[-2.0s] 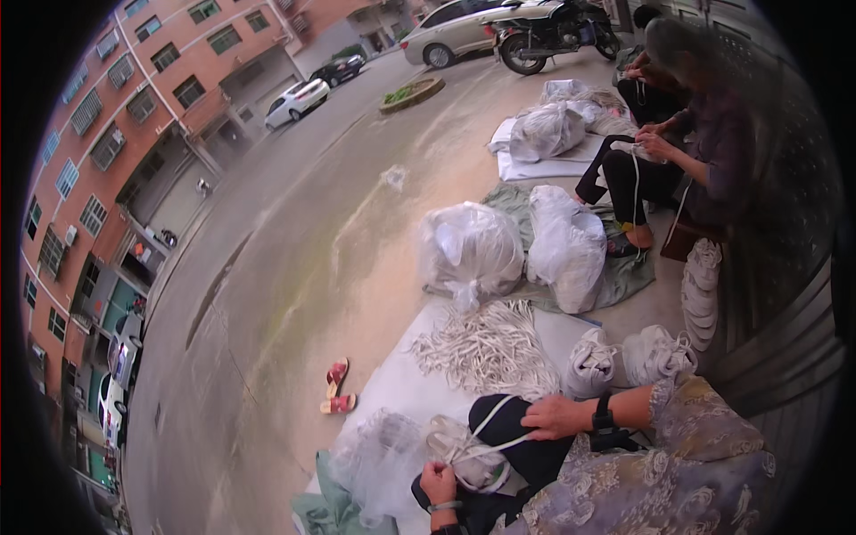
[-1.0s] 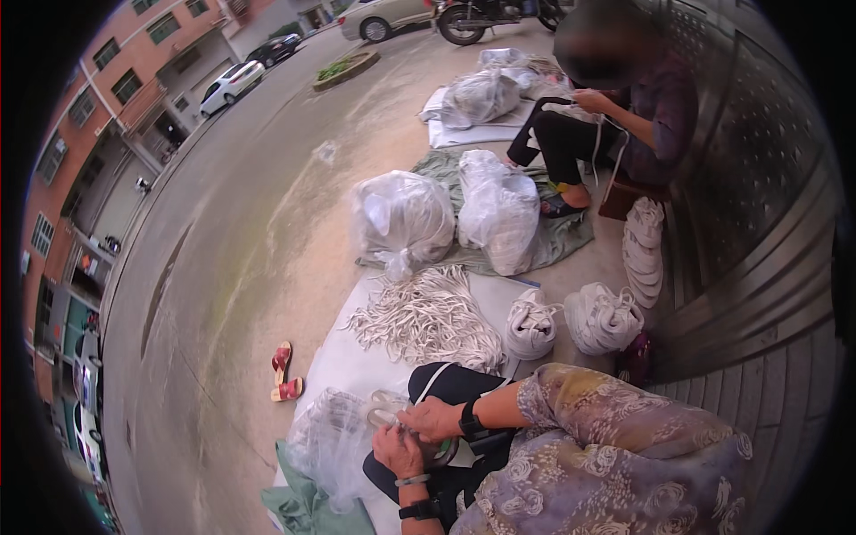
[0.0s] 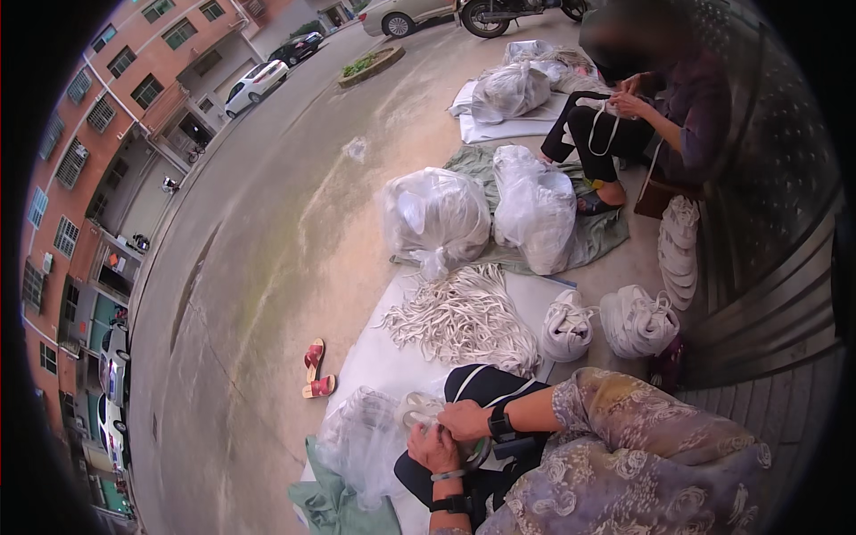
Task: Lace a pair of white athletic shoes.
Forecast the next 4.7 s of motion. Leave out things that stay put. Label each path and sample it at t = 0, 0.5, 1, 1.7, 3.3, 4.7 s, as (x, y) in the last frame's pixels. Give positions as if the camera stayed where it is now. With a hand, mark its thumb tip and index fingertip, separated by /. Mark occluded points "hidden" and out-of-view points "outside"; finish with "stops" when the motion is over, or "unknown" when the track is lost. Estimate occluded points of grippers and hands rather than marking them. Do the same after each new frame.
white athletic shoe: (436, 420) (435, 422) (437, 423) (442, 433) (445, 443) (447, 439)
white flat shoelace: (435, 416) (432, 419) (433, 423) (434, 435) stops
left hand: (446, 429)/(440, 426) (447, 429)/(439, 430) (440, 441)/(433, 439) (407, 510)/(400, 513) (422, 468)/(419, 467) (427, 446)/(423, 451)

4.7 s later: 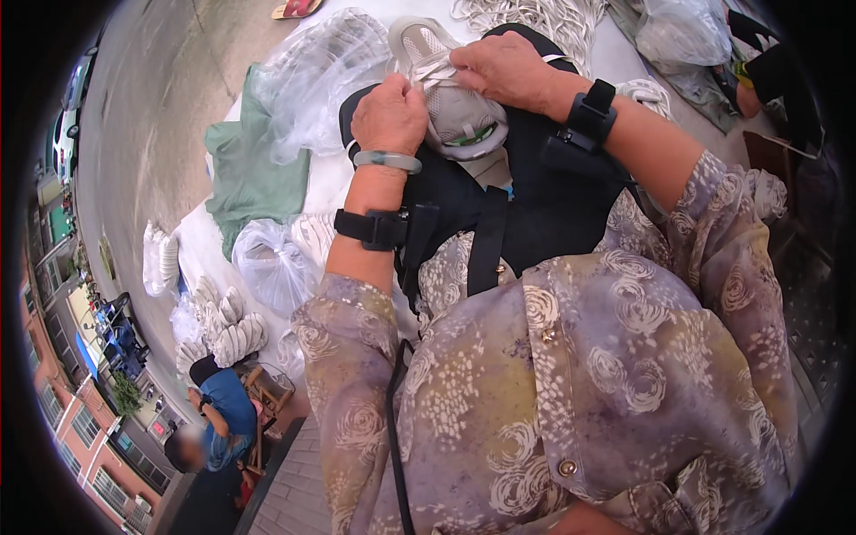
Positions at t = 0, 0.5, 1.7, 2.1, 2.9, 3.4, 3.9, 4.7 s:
white athletic shoe: (451, 94) (450, 92) (446, 105) (433, 107) (444, 95) (447, 93) (444, 93) (444, 81)
white flat shoelace: (437, 72) (445, 73) (427, 83) (421, 80) (433, 85) (437, 83) (433, 85) (437, 76)
left hand: (416, 88)/(404, 94) (415, 90)/(409, 93) (420, 105)/(408, 108) (394, 107)/(382, 113) (313, 207)/(309, 217) (312, 203)/(310, 212) (317, 229)/(314, 235) (448, 125)/(428, 85)
right hand: (461, 74)/(464, 68) (501, 68)/(488, 63) (457, 32)/(456, 28) (484, 44)/(473, 32) (463, 71)/(450, 64) (458, 71)/(464, 70) (455, 69)/(439, 59) (455, 87)/(451, 78)

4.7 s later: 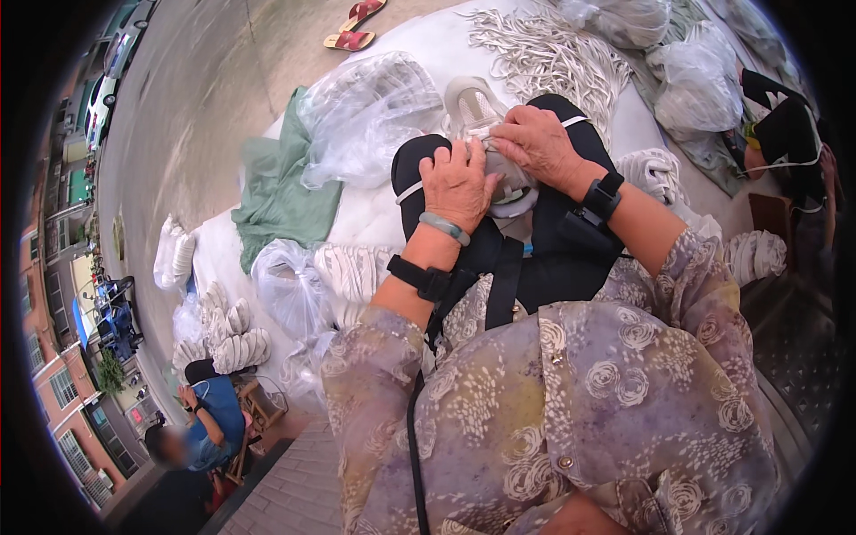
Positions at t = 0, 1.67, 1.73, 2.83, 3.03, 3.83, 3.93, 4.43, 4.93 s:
left hand: (489, 179)/(478, 141) (457, 158)/(453, 157) (452, 159)/(448, 160) (213, 326)/(214, 329) (321, 274)/(326, 285) (444, 129)/(444, 141) (447, 135)/(441, 146) (436, 140)/(436, 151) (457, 152)/(457, 154)
right hand: (501, 147)/(498, 137) (543, 154)/(547, 157) (547, 153)/(550, 156) unknown

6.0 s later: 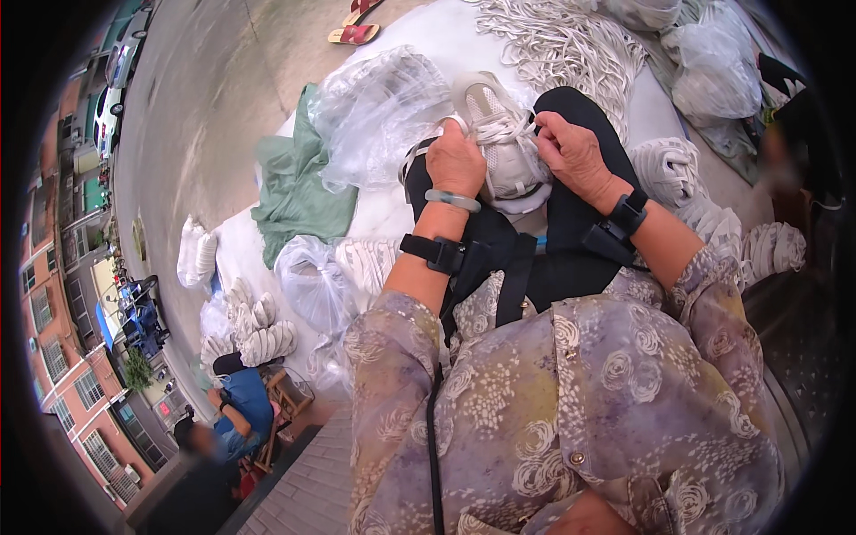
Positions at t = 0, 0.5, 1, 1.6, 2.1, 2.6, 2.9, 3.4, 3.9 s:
white flat shoelace: (498, 130) (501, 130) (488, 127) (501, 135) (515, 131) (501, 128) (498, 135) (502, 138) (507, 133)
left hand: (470, 136)/(463, 131) (472, 143)/(451, 137) (487, 163)/(475, 151) (479, 160)/(476, 143) (488, 150)/(476, 134) (473, 133)/(477, 122) (472, 123)/(477, 114) (465, 117)/(469, 122) (508, 145)/(505, 141)
right hand: (541, 139)/(538, 121) (538, 136)/(535, 130) (502, 152)/(496, 145) (573, 153)/(575, 150) (693, 204)/(697, 200) (550, 166)/(541, 144) (547, 174)/(551, 172) (701, 199)/(700, 191) (524, 165)/(527, 140)

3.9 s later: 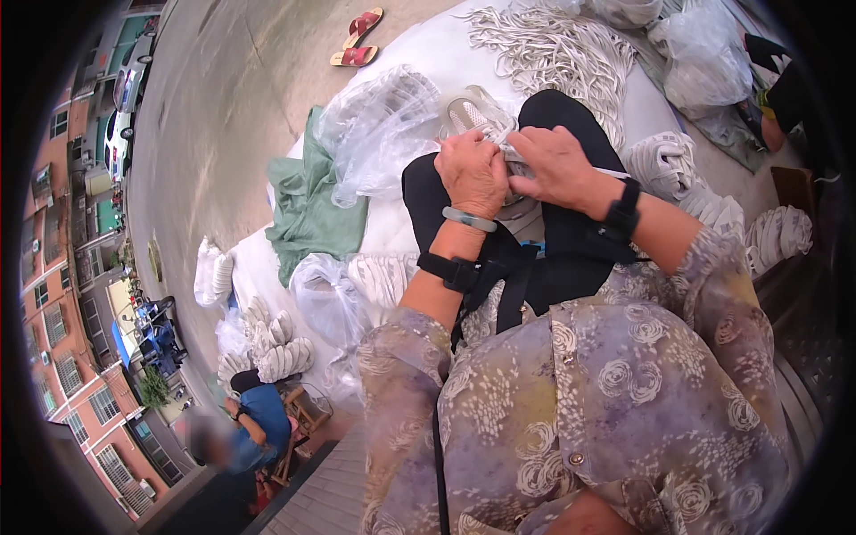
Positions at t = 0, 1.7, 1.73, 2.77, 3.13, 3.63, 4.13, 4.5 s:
white flat shoelace: (500, 143) (487, 150) (488, 149) (488, 142) (482, 132) (478, 140) (480, 140) (481, 132)
left hand: (499, 154)/(496, 150) (450, 188)/(441, 178) (454, 185)/(447, 175) (392, 236)/(400, 247) (386, 233)/(386, 234) (475, 211)/(450, 198) (481, 185)/(468, 189) (478, 177)/(466, 184)
right hand: (515, 172)/(516, 148) (522, 164)/(512, 141) (524, 165)/(515, 142) (524, 140)/(522, 122) (528, 151)/(520, 135) (515, 163)/(507, 155) (516, 157)/(509, 150) (515, 140)/(512, 134)

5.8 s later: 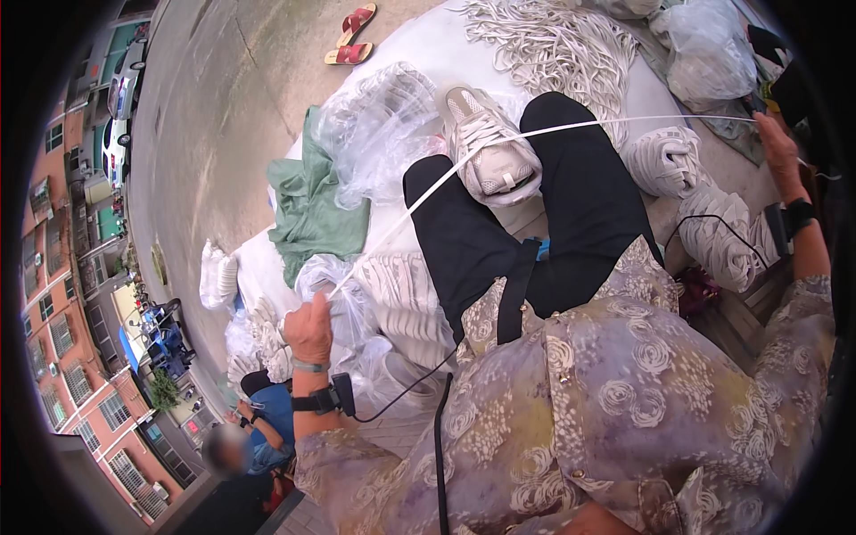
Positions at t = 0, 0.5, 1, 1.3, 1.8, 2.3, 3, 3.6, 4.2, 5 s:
left hand: (325, 304)/(321, 296) (332, 291)/(337, 296) (457, 164)/(462, 173) (449, 150)/(453, 156) (462, 167)/(468, 176) (438, 167)/(440, 182) (460, 160)/(458, 161) (455, 154)/(452, 153) (490, 176)/(467, 163) (472, 167)/(469, 152)
right hand: (761, 129)/(756, 114) (693, 152)/(692, 160) (513, 137)/(522, 141) (507, 113)/(506, 116) (515, 122)/(515, 122) (518, 125)/(514, 119) (506, 162)/(493, 161) (503, 156)/(486, 150) (498, 157)/(491, 154) (501, 153)/(496, 153)

